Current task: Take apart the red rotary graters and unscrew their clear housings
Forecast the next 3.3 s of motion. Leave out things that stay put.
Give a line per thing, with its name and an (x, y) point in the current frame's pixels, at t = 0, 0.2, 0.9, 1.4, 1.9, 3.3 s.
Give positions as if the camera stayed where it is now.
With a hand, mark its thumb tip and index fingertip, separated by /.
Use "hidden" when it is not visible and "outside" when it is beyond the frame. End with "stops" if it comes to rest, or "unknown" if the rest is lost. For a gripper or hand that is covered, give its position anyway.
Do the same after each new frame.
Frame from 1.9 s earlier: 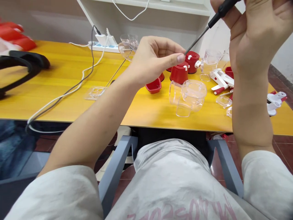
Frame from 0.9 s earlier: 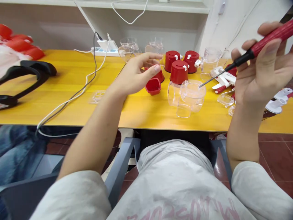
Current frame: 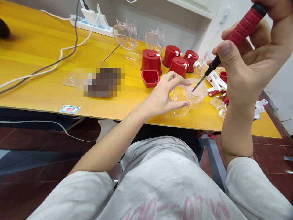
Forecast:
red and black screwdriver: (231, 43) (229, 44) (227, 43) (230, 46) (228, 47) (240, 36)
left hand: (193, 106)/(190, 87) (193, 107)/(189, 87) (193, 107)/(191, 86) (194, 108)/(192, 80) (196, 97)/(202, 75) (189, 100)/(196, 82)
right hand: (219, 44)/outside (219, 38)/outside (228, 37)/outside (214, 48)/(231, 12) (231, 58)/outside (238, 46)/outside

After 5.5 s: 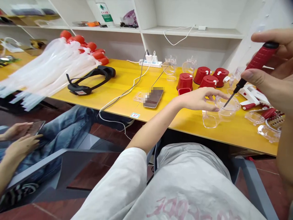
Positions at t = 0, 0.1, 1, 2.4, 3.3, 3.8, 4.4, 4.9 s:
red and black screwdriver: hidden hidden (252, 69) (248, 69) (252, 68) (271, 71) (271, 79) (272, 79)
left hand: (216, 111)/(229, 100) (216, 111)/(228, 100) (215, 111)/(227, 99) (215, 110)/(226, 99) (217, 110)/(224, 101) (216, 110)/(229, 88) (225, 112)/(228, 96) (227, 107)/(231, 94)

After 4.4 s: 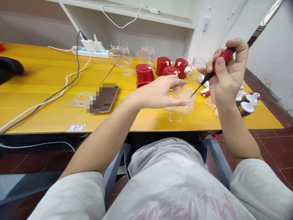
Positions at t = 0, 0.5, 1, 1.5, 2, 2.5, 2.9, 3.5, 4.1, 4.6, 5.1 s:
red and black screwdriver: (216, 68) (217, 68) (233, 35) (161, 68) (155, 68) (152, 69) (161, 47) (206, 98) (213, 111) (218, 115) (225, 108)
clear grater housing: (180, 104) (182, 104) (179, 103) (179, 103) (179, 103) (179, 103) (179, 103) (178, 103) (201, 87) stops
clear grater housing: (198, 68) (198, 68) (198, 68) (198, 68) (198, 68) (198, 68) (198, 68) (198, 68) (198, 68) (198, 68) (206, 50)
small clear plastic plate: (185, 95) (184, 93) (171, 79) (151, 75) (146, 80) (144, 85) (153, 65) (183, 93) (208, 108) stops
left hand: (186, 104)/(188, 87) (187, 99)/(191, 85) (172, 84)/(177, 80) (155, 77)/(154, 77) (146, 84)/(146, 74) (145, 85)/(146, 80) (150, 92)/(141, 71) (180, 109)/(174, 87) (205, 91)/(196, 79) (200, 61)/(196, 49) (202, 53)/(197, 39)
right hand: (217, 57)/(229, 45) (223, 56)/(231, 44) (244, 11)/outside (156, 81)/(155, 77) (149, 80)/(151, 75) (144, 78)/(152, 76) (157, 62)/(153, 59) (199, 92)/(189, 91) (208, 112)/(206, 113) (207, 116)/(202, 107) (214, 110)/(206, 100)

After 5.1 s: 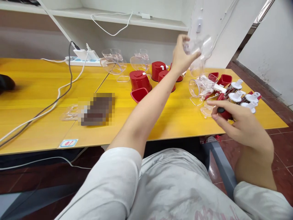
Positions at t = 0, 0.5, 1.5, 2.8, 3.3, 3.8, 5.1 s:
red and black screwdriver: (225, 113) (211, 99) (168, 56) (165, 58) (165, 57) (167, 56) (165, 55)
clear grater housing: (200, 52) (168, 108) (169, 112) stops
left hand: (197, 55)/(190, 40) (171, 115)/(155, 86) (168, 124)/(160, 96) (169, 128)/(162, 99) (170, 126)/(161, 98) (170, 125)/(161, 98) (170, 126)/(158, 100)

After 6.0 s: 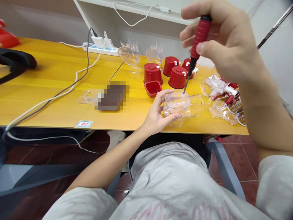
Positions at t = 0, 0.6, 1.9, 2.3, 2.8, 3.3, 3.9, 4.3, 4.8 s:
red and black screwdriver: (197, 49) (198, 50) (195, 49) (193, 47) (195, 45) (210, 39) (208, 59) (217, 63) (203, 60)
left hand: (182, 120)/(173, 93) (182, 119)/(173, 92) (182, 119)/(173, 92) (182, 119)/(173, 92) (182, 120)/(174, 92) (183, 119)/(172, 88) (183, 117)/(177, 98) stops
right hand: (191, 47)/(180, 18) (185, 49)/(184, 25) (192, 57)/(185, 13) (191, 56)/(183, 21) (203, 55)/(198, 0) (209, 51)/outside (208, 74)/(209, 21) (205, 76)/(217, 30) (195, 72)/(191, 20)

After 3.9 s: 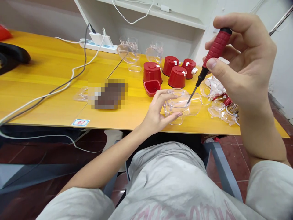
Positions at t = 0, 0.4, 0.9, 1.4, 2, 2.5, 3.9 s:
red and black screwdriver: (211, 60) (219, 64) (205, 61) (208, 61) (209, 58) (205, 59) (211, 60)
right hand: (211, 74)/(213, 22) (206, 77)/(220, 31) (198, 72)/(196, 20) (207, 69)/(199, 23) (196, 60)/(194, 22) (197, 68)/(196, 12) (202, 62)/(198, 23)

